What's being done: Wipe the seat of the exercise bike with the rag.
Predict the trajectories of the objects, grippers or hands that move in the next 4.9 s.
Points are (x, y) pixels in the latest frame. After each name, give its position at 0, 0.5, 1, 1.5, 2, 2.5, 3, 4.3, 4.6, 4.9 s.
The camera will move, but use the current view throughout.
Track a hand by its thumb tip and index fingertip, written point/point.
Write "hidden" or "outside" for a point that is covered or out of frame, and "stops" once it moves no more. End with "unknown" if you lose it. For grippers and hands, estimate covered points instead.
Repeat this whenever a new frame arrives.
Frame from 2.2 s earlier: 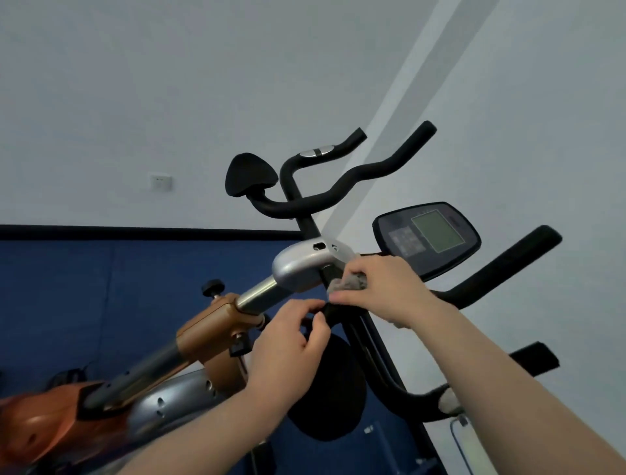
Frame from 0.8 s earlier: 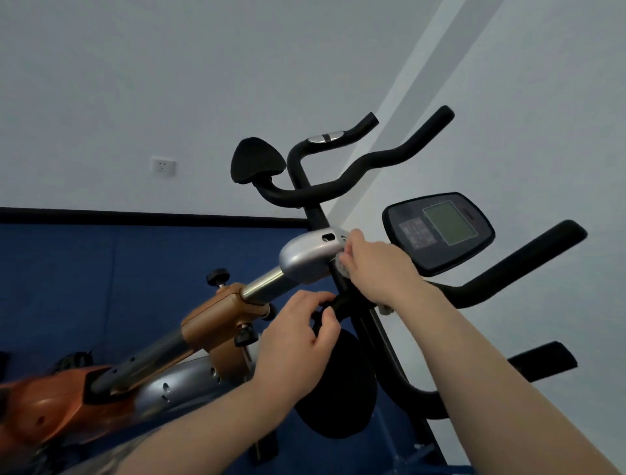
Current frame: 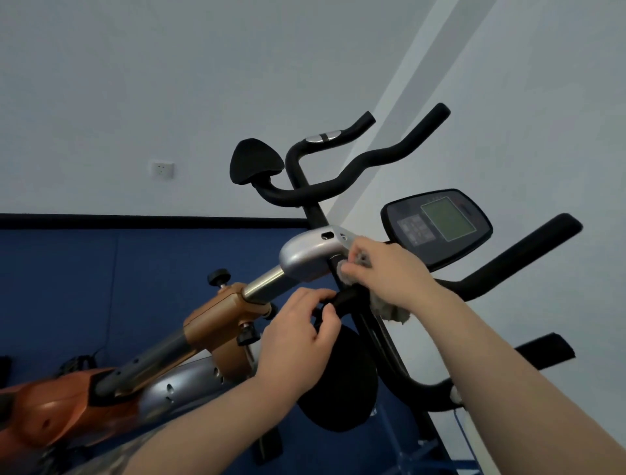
grey rag: (377, 299) (382, 287) (383, 331) (380, 342) (378, 340) (431, 383) (497, 361) (371, 320) (369, 315) (420, 305)
left hand: (331, 304)/(340, 292) (328, 306)/(336, 293) (325, 305)/(335, 292) (321, 300)/(338, 296) (324, 303)/(341, 298) (416, 338)/(429, 329) (413, 343)/(415, 354) (344, 327)/(328, 312) (342, 329)/(330, 312) (349, 321)/(334, 301)
right hand: (340, 262)/(352, 261) (365, 319)/(365, 315) (366, 322)/(377, 318) (366, 343)/(394, 352) (366, 347)/(385, 345) (443, 386)/(440, 380) (492, 368)/(487, 373) (361, 324)/(367, 326) (357, 313)/(362, 313) (411, 263)/(421, 252)

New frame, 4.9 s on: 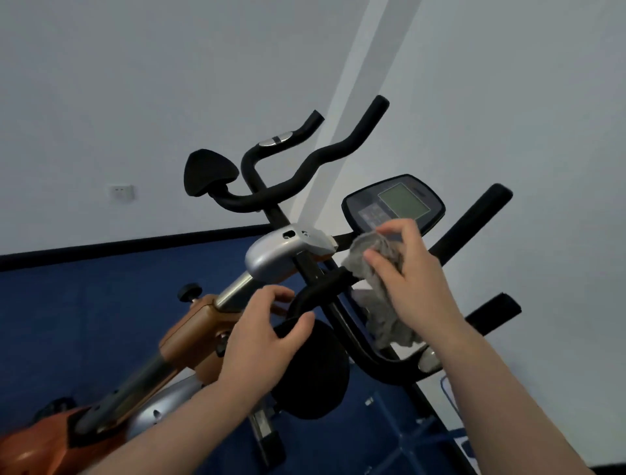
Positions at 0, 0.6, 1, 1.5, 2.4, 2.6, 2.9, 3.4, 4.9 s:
grey rag: (378, 286) (351, 293) (348, 291) (382, 302) (366, 295) (383, 293) (389, 289) (420, 292) (418, 296)
left hand: (314, 312)/(300, 296) (322, 308)/(306, 295) (323, 306)/(307, 294) (369, 283)/(360, 242) (350, 248)/(353, 251) (364, 255)/(362, 260) (374, 279)/(376, 284) (399, 258)/(391, 232) (435, 258)/(447, 250)
right hand: (364, 249)/(372, 237) (298, 264)/(305, 262) (301, 265)/(303, 266) (369, 260)/(360, 261) (375, 282)/(395, 287) (402, 252)/(415, 261) (413, 246)/(419, 246) (444, 217)/(454, 224) (462, 295)/(483, 257)

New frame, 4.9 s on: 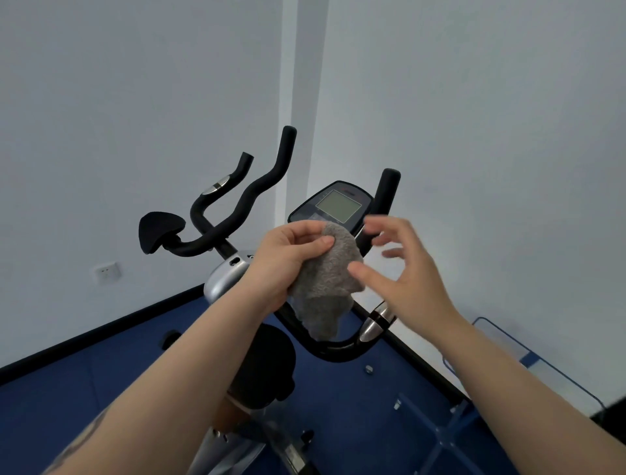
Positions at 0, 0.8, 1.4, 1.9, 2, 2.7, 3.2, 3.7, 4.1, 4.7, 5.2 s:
grey rag: (328, 277) (395, 305) (401, 281) (427, 259) (417, 259) (362, 316) (301, 324) (294, 322) (303, 330) (286, 312) (379, 314)
left hand: (331, 243)/(338, 233) (382, 291)/(382, 286) (328, 297)/(337, 290) (309, 300)/(323, 294) (310, 300)/(325, 295) (272, 315)/(279, 307) (263, 314)/(269, 311) (264, 315)/(268, 310) (266, 312)/(270, 316) (266, 316)/(264, 322) (285, 319)/(286, 328)
right hand: (346, 264)/(357, 230) (420, 279)/(435, 285) (401, 268)/(414, 266) (390, 271)/(398, 265) (390, 276)/(398, 272) (311, 334)/(330, 339) (278, 305)/(290, 311) (289, 333)/(302, 315) (294, 345)/(310, 323) (274, 318)/(291, 305) (377, 352)/(367, 317)

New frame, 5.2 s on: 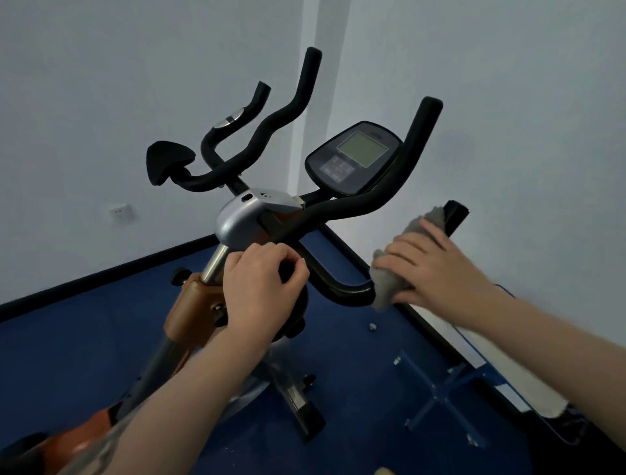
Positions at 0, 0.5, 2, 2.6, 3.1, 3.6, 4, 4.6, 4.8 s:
grey rag: (399, 262) (385, 264) (304, 259) (390, 255) (388, 262) (315, 269) (304, 259) (392, 256) (393, 254)
left hand: (298, 257)/(299, 267) (299, 258)/(295, 266) (287, 257)/(270, 263) (312, 250)/(319, 243) (302, 251)/(307, 245) (283, 255)/(275, 253) (283, 253)/(273, 261) (320, 261)/(325, 253) (357, 260)/(366, 251)
right hand: (394, 301)/(385, 265) (331, 296)/(352, 263) (291, 265)/(308, 250) (360, 277)/(369, 274) (373, 276)/(380, 271) (304, 272)/(327, 268) (289, 258)/(310, 254) (378, 272)/(383, 255) (382, 278)/(383, 255)

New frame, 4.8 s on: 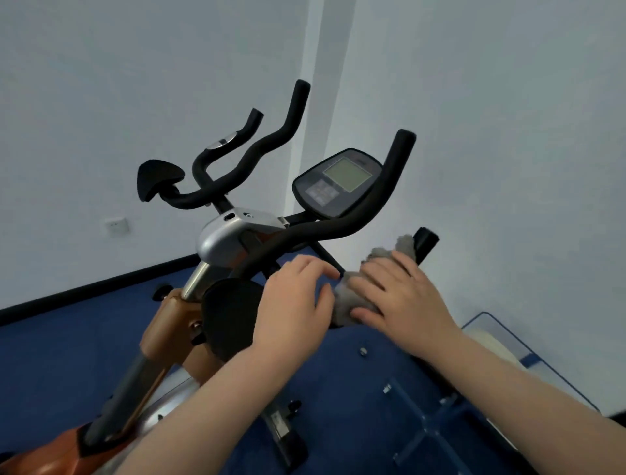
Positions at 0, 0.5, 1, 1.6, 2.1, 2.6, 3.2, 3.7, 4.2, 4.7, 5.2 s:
grey rag: (367, 277) (404, 224) (423, 218) (399, 238) (364, 285) (336, 306) (275, 279) (301, 256) (292, 264) (283, 258) (283, 261)
left hand: (327, 282)/(337, 274) (349, 285)/(347, 311) (347, 277)/(338, 318) (328, 290)/(333, 306) (273, 264)/(289, 270) (223, 269)/(223, 269) (227, 273)/(228, 287) (229, 275)/(232, 286) (228, 272)/(237, 289) stops
right hand: (354, 301)/(357, 279) (408, 217)/(411, 235) (431, 214)/(418, 215) (389, 270)/(379, 260) (372, 276)/(350, 273) (328, 317)/(343, 302) (269, 272)/(284, 274) (312, 242)/(302, 260) (281, 252)/(286, 255) (273, 241)/(273, 253) (275, 247)/(278, 250)

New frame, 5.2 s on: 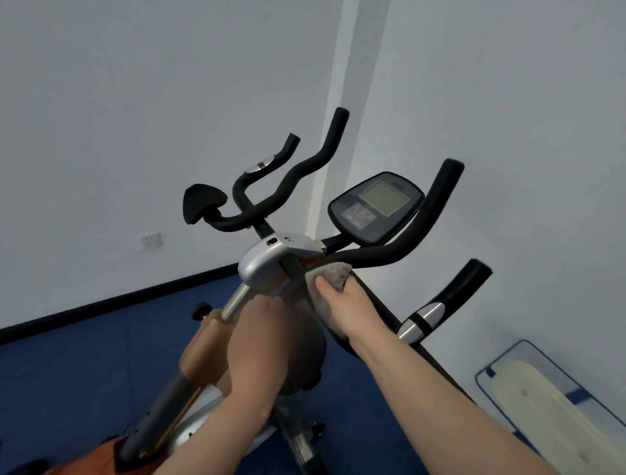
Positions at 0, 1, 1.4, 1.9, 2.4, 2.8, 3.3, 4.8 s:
grey rag: (326, 287) (319, 287) (325, 291) (327, 306) (322, 295) (321, 295) (326, 307) (339, 334)
left hand: (277, 301)/(285, 318) (277, 299)/(281, 322) (278, 300)/(284, 320) (275, 299)/(281, 323) (301, 299)/(304, 305) (303, 301)/(300, 309) (304, 302)/(302, 312) (286, 302)/(291, 312)
right hand: (318, 274)/(319, 276) (303, 301)/(326, 293) (310, 291)/(340, 297) (320, 318)/(338, 300) (309, 302)/(330, 293) (307, 303)/(326, 292) (320, 323)/(332, 303) (337, 335)/(340, 316)

